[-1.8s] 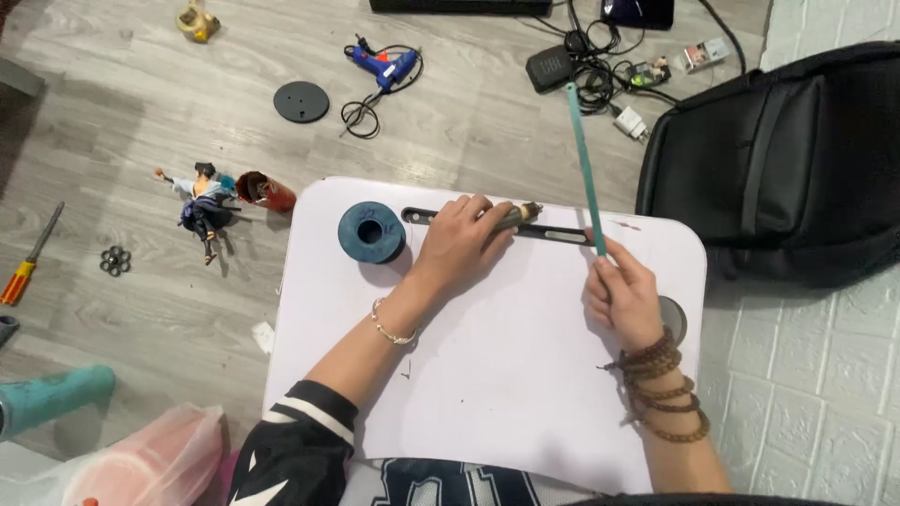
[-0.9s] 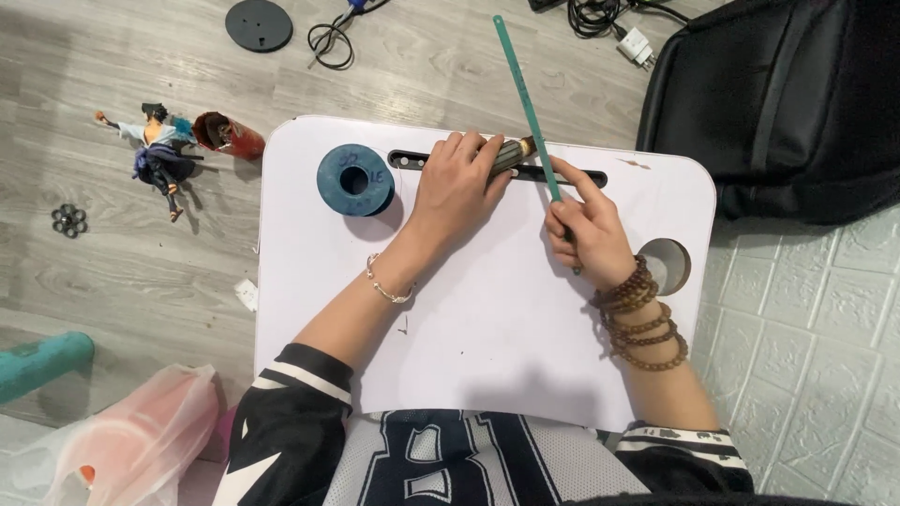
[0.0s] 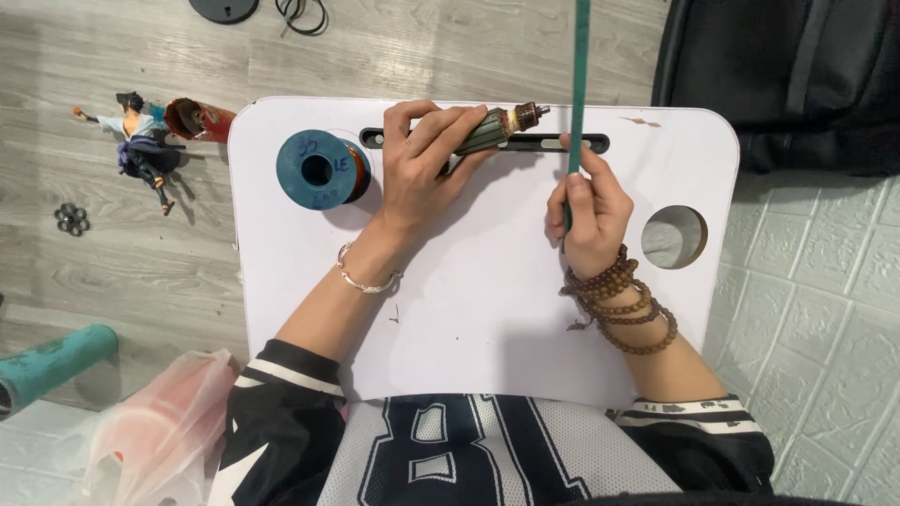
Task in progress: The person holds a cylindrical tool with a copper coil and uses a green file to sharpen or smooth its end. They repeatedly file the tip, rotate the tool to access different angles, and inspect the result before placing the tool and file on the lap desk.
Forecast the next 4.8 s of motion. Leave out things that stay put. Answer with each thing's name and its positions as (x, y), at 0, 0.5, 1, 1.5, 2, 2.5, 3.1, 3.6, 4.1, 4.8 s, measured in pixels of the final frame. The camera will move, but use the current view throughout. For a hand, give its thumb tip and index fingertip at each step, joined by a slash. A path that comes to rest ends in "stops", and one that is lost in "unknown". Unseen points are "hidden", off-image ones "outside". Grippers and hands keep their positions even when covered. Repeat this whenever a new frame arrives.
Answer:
motor armature with copper windings: (484, 129) (489, 144) (477, 127) (509, 163) (521, 174) (531, 164) (526, 172) (530, 176) (531, 162) (530, 166)
green hacksaw blade (file): (579, 91) (585, 93) (500, 100) (588, 100) (604, 90) (617, 84) (586, 90) (595, 95) (616, 103) (613, 113)
left hand: (501, 146)/(489, 108) (507, 160)/(493, 117) (492, 142)/(476, 106) (524, 179)/(512, 123) (522, 206)/(504, 111) (514, 191)/(501, 113) (509, 188)/(501, 132) (514, 195)/(511, 147) (501, 184)/(492, 120) (495, 182)/(492, 120)
right hand: (580, 173)/(567, 135) (573, 172)/(556, 160) (536, 189)/(528, 168) (560, 170)/(557, 133) (569, 161)/(552, 156) (579, 160)/(563, 152) (564, 166)/(547, 158) (573, 159)/(549, 157) (565, 171)/(555, 151) (556, 188)/(555, 156)

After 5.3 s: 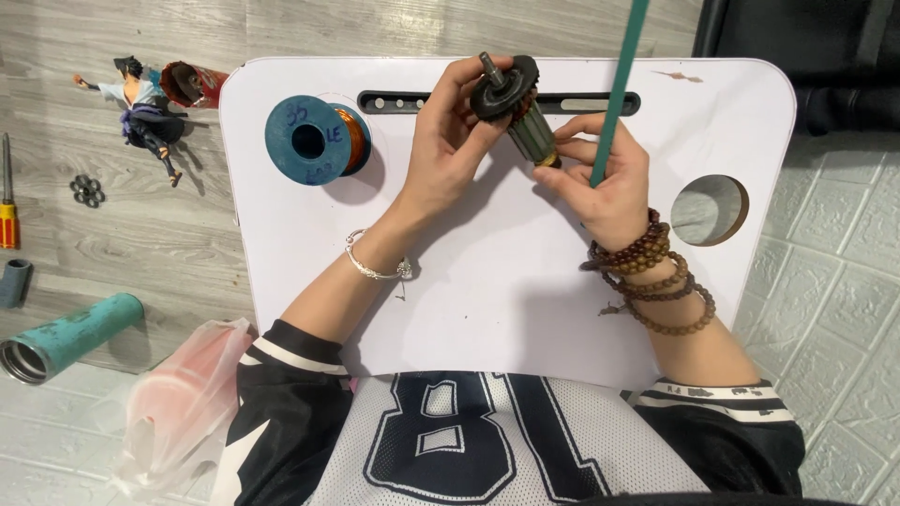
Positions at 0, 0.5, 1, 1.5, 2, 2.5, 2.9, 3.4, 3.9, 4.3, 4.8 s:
motor armature with copper windings: (529, 132) (521, 127) (488, 124) (485, 131) (486, 134) (489, 131) (491, 131) (486, 129) stops
green hacksaw blade (file): (619, 90) (595, 94) (525, 81) (483, 83) (475, 101) (485, 86) (487, 87) (488, 91) (496, 94) stops
left hand: (509, 120)/(505, 62) (521, 124)/(504, 44) (484, 97)/(495, 32) (505, 142)/(517, 46) (516, 143)/(517, 46) (522, 141)/(513, 46) (524, 143)/(511, 45) (518, 140)/(511, 49) stops
right hand: (543, 175)/(564, 133) (525, 179)/(547, 128) (547, 158)/(521, 155) (557, 158)/(542, 151) (551, 160)/(540, 145) (567, 154)/(562, 145) (562, 149)/(561, 142) stops

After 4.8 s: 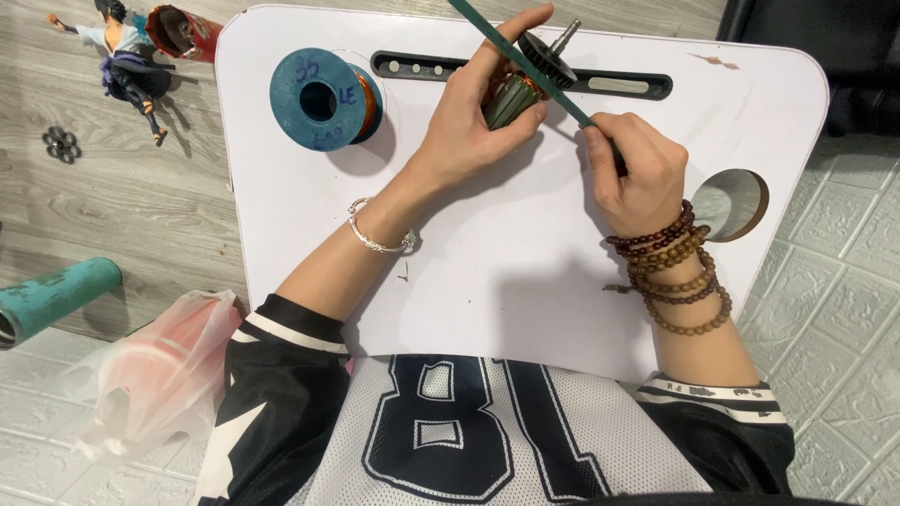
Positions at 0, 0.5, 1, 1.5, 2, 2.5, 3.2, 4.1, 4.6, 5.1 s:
motor armature with copper windings: (509, 103) (508, 100) (506, 95) (515, 85) (541, 119) (540, 115) (541, 128) (553, 93) (557, 119) (522, 142)
green hacksaw blade (file): (523, 65) (525, 66) (532, 72) (602, 84) (580, 83) (591, 94) (596, 95) (621, 99) (663, 83) (621, 95)
left hand: (538, 116)/(543, 13) (539, 114)/(536, 10) (512, 79)/outside (511, 52)/outside (546, 95)/(551, 26) (554, 108)/(553, 35) (545, 95)/(554, 29) (539, 78)/(533, 14) (562, 126)/(562, 38) (533, 153)/(523, 122)
right hand: (590, 129)/(587, 128) (598, 131)/(593, 127) (611, 130)/(603, 129) (566, 162)/(571, 146) (539, 166)/(537, 162) (541, 168)/(540, 163) (559, 167)/(556, 167) (556, 161)/(554, 134) (605, 137)/(602, 119) (621, 144)/(622, 85)

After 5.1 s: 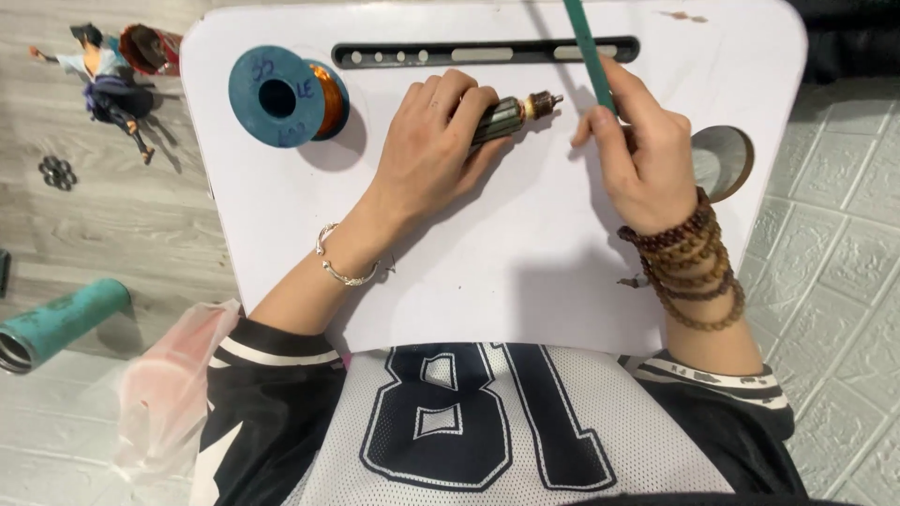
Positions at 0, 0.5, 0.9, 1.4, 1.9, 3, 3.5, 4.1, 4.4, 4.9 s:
motor armature with copper windings: (496, 121) (496, 137) (510, 149) (515, 154) (519, 156) (518, 155) (522, 156) (515, 156) (518, 161) (522, 163)
green hacksaw blade (file): (591, 59) (546, 103) (553, 115) stops
left hand: (510, 131)/(494, 100) (511, 149)/(494, 120) (515, 155)/(505, 133) (515, 159)/(506, 140) (516, 156)/(509, 140) (520, 162)/(509, 136) (522, 163)/(514, 138) (516, 161)/(507, 139) (518, 166)/(510, 142) (522, 162)/(513, 145)
right hand: (599, 111)/(592, 49) (575, 142)/(586, 106) (533, 163)/(534, 154) (533, 154)/(537, 156) (536, 153)/(539, 152) (543, 164)/(548, 166) (555, 155)/(556, 154) (631, 140)/(629, 130) (542, 163)/(548, 148) (540, 159)/(548, 155)

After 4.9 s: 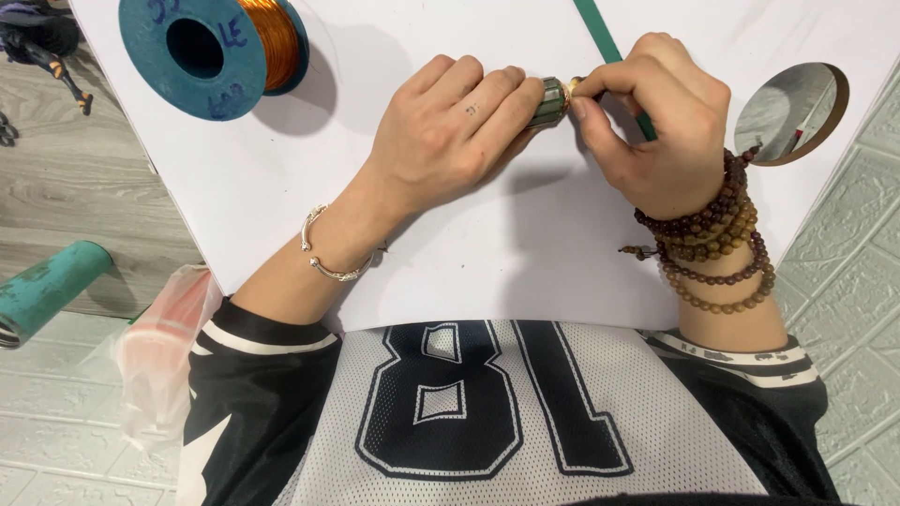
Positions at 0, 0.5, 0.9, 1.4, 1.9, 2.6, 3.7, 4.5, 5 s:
motor armature with copper windings: (548, 103) (552, 99) (551, 101) (541, 99) (517, 56) (489, 32) (494, 18) outside outside
green hacksaw blade (file): (602, 37) (602, 37) (602, 37) (602, 37) (604, 27) (597, 39) (533, 17) outside outside
left hand: (548, 101)/(537, 78) (543, 93)/(538, 74) (543, 95)/(538, 72) (538, 101)/(533, 73) (514, 57)/(510, 44) (509, 39)/outside (500, 31)/outside outside outside
right hand: (572, 94)/(585, 90) (574, 77)/(584, 79) (577, 104)/(566, 96) (561, 104)/(568, 49) (640, 71)/(653, 67) (659, 102)/(661, 100) (598, 99)/(587, 51) (621, 28)/outside outside

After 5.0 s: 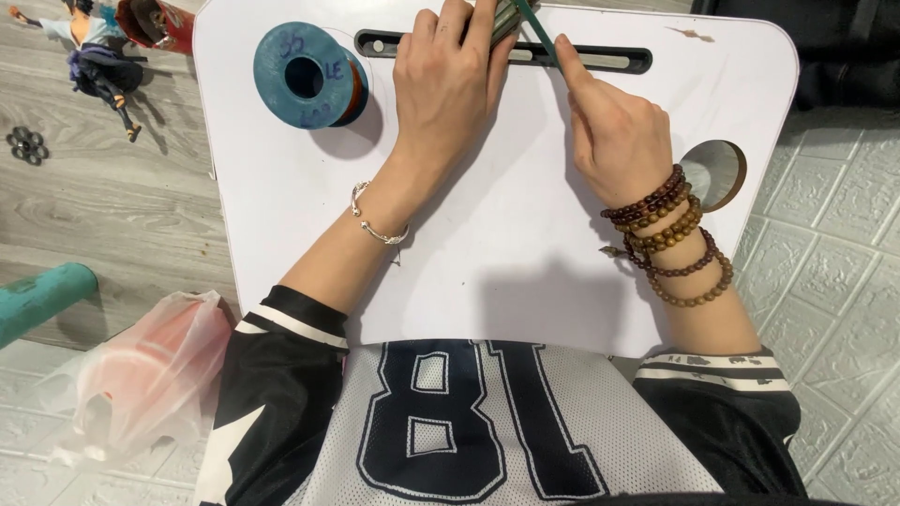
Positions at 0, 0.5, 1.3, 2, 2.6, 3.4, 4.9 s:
green hacksaw blade (file): (539, 31) (539, 35) (540, 38) (536, 32) (548, 41) outside (546, 55)
right hand: (582, 94)/(562, 34) (578, 90)/(562, 33) (572, 91)/(560, 39) (574, 87)/(557, 28) (579, 92)/(569, 41) (575, 96)/(560, 35) (587, 122)/(579, 71)

